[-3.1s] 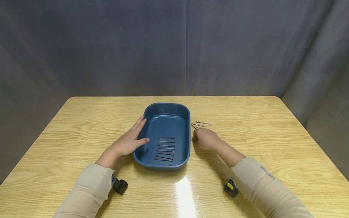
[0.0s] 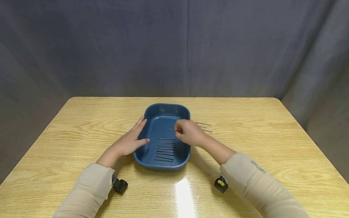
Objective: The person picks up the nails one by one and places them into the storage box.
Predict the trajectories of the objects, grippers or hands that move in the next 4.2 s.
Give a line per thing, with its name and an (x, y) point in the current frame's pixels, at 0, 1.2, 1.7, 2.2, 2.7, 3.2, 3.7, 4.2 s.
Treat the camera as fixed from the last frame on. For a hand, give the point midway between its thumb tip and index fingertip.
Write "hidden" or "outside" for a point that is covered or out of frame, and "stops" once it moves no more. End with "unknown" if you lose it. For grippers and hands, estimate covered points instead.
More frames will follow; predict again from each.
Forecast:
thin dark metal nail: (174, 130) (166, 130) (165, 132) (165, 135) (166, 135) (166, 135) (166, 135) hidden
right hand: (177, 131) (169, 130) stops

